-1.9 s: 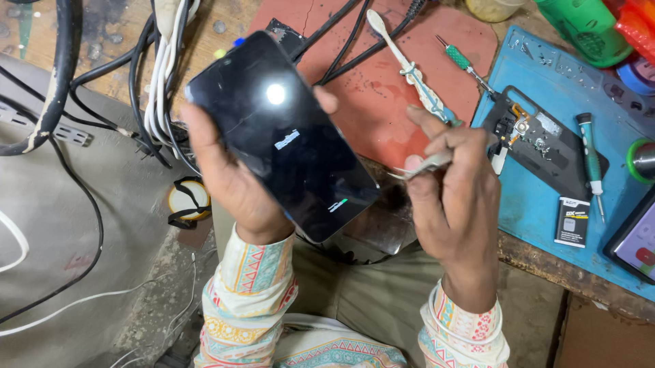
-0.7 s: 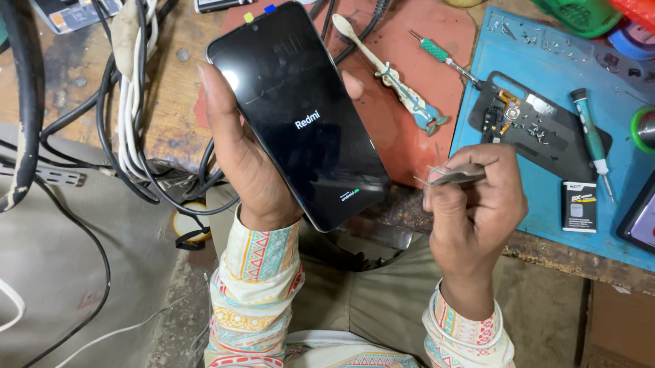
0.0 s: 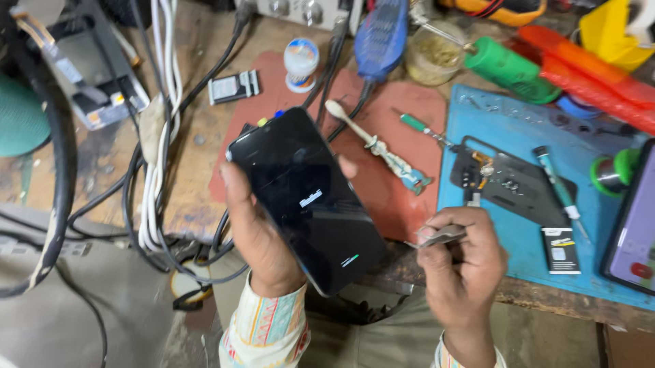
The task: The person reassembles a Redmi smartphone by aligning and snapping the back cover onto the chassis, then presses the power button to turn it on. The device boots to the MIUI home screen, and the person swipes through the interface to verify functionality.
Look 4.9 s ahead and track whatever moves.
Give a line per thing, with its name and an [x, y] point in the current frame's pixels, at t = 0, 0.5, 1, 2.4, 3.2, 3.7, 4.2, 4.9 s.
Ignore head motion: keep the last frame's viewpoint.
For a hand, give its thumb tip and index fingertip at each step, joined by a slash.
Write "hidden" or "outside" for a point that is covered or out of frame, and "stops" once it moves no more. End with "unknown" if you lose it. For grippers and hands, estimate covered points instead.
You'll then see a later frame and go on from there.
black Redmi smartphone: [306, 199] [310, 207] [308, 237] [318, 222] [320, 249] [314, 230] [321, 235] [324, 234]
curved metal tweezers: [440, 237] [454, 241] [457, 254] [455, 225] [476, 261] [475, 257] [471, 259] [470, 259]
left hand: [218, 167]/[301, 129] [220, 167]/[305, 136] [219, 184]/[313, 160] [222, 183]/[313, 162] [231, 197]/[319, 161] [225, 198]/[298, 147] [235, 193]/[320, 156] [239, 189]/[330, 161]
right hand: [424, 234]/[436, 223] [442, 235]/[436, 219] [452, 256]/[441, 248] [442, 225]/[453, 225] [457, 245]/[465, 242] [450, 253]/[459, 248] [446, 255]/[453, 248] [448, 256]/[453, 247]

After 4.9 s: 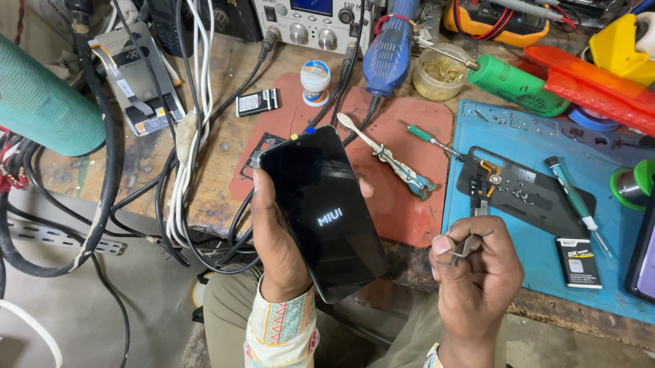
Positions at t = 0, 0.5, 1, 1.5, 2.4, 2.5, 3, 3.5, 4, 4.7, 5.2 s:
black Redmi smartphone: [323, 214] [322, 212] [319, 212] [319, 214] [350, 210] [360, 209] [359, 228] [358, 229] [362, 231] stops
curved metal tweezers: [466, 247] [464, 246] [462, 247] [462, 248] [469, 244] [475, 246] stops
left hand: [252, 169]/[331, 151] [249, 171]/[328, 149] [247, 171]/[324, 146] [247, 172]/[324, 148] [271, 159]/[339, 134] [284, 152]/[351, 132] [288, 182]/[370, 171] [287, 186]/[368, 168] [292, 185]/[377, 167] [299, 184]/[380, 172] [299, 182]/[387, 179]
right hand: [443, 243]/[451, 238] [441, 240]/[450, 238] [436, 241]/[448, 238] [438, 242]/[447, 239] [443, 242]/[451, 243] [451, 240]/[458, 242] [454, 237]/[464, 236] stops

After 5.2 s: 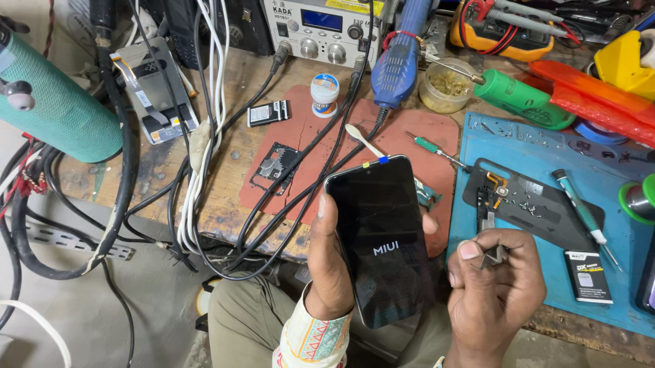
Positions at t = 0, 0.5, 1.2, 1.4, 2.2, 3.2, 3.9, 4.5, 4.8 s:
black Redmi smartphone: [380, 241] [378, 241] [379, 242] [380, 242] [381, 240] [380, 240] [383, 240] [398, 243] [384, 230]
curved metal tweezers: [494, 256] [493, 255] [494, 257] [495, 257] [496, 257] [499, 289] [482, 278] [550, 293] [464, 314]
left hand: [319, 192]/[403, 190] [317, 192]/[400, 188] [318, 194]/[402, 189] [317, 195]/[401, 187] [318, 193]/[407, 192] [319, 188]/[405, 191] [321, 190]/[413, 201] [348, 192]/[425, 198] [325, 186]/[404, 192]
right hand: [467, 247]/[476, 250] [467, 246]/[476, 251] [467, 246]/[478, 246] [467, 245]/[479, 246] [470, 244]/[478, 250] [449, 261]/[485, 259] [387, 319]/[463, 271] [512, 275]/[527, 270] [407, 327]/[428, 301]

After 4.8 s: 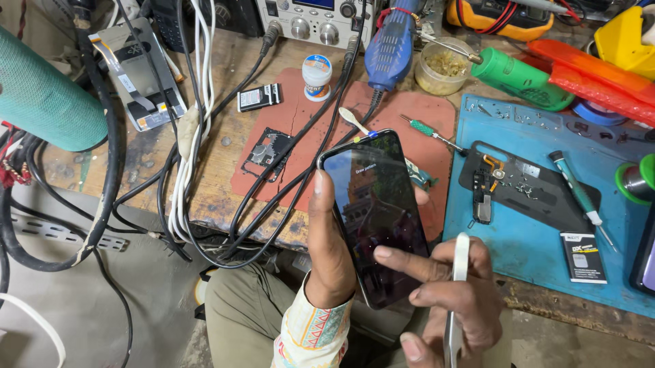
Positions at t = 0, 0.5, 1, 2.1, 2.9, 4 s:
black Redmi smartphone: [376, 218] [369, 215] [365, 215] [412, 260] [396, 230] [398, 232]
curved metal tweezers: [456, 302] [465, 307] [506, 303] [502, 286] [477, 286] [489, 300]
left hand: [313, 174]/[396, 179] [300, 174]/[379, 160] [295, 171]/[378, 153] [401, 200]/[450, 214] [351, 173]/[412, 174] [353, 176]/[420, 178]
right hand: [399, 316]/[420, 289] [408, 325]/[431, 311] [484, 291]/[471, 285] [445, 296]/[486, 255] [416, 304]/[451, 257] [458, 330]/[459, 269]

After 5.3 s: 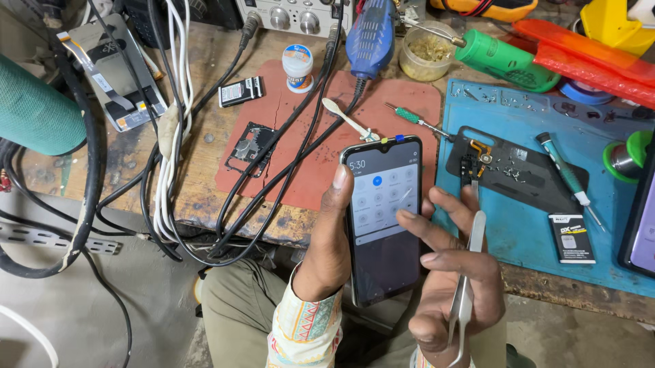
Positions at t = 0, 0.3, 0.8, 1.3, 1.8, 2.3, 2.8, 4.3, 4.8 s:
curved metal tweezers: [467, 284] [473, 280] [471, 277] [472, 284] [482, 288] [483, 290] [460, 283] [417, 316] [489, 283]
left hand: [335, 169]/[403, 166] [336, 168]/[404, 165] [338, 168]/[399, 164] [331, 168]/[398, 166] [331, 168]/[401, 165] [329, 169]/[401, 168] [328, 170]/[400, 171] [321, 171]/[401, 176] [320, 171]/[398, 165]
right hand: [425, 323]/[432, 252] [429, 310]/[441, 244] [425, 302]/[444, 245] [433, 302]/[444, 251] [463, 311]/[455, 255] [460, 313]/[453, 262] [415, 310]/[425, 255] [368, 325]/[384, 294] [422, 262]/[455, 249]

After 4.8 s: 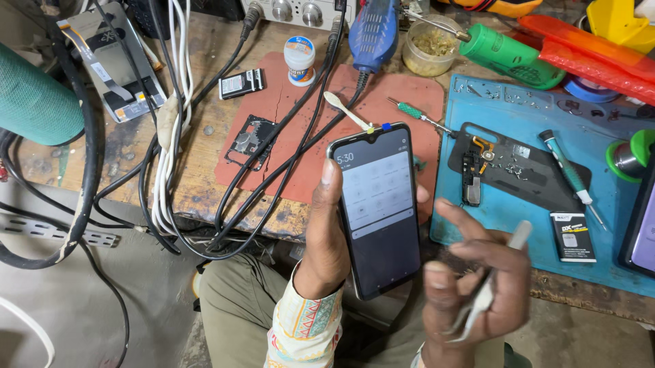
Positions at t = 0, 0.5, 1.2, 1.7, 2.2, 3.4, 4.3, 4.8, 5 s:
black Redmi smartphone: [377, 211] [370, 208] [347, 196] [344, 193] [365, 197] [347, 200] [359, 198] [348, 198] [349, 198]
curved metal tweezers: [493, 281] [461, 285] [428, 306] [474, 295] [394, 266] [422, 339] [409, 195] [416, 331] [420, 337]
left hand: [322, 165]/[401, 161] [310, 165]/[390, 155] [269, 165]/[342, 134] [268, 163]/[331, 129] [296, 159]/[365, 148] [273, 159]/[357, 141] [293, 167]/[350, 146] [277, 165]/[361, 149] [275, 162]/[361, 142]
right hand: [426, 259]/[459, 246] [386, 292]/[427, 259] [359, 321]/[406, 291] [389, 303]/[441, 285] [328, 276]/[378, 235] [357, 334]/[407, 310] [309, 232]/[371, 190] [348, 337]/[402, 304] [350, 346]/[405, 312]

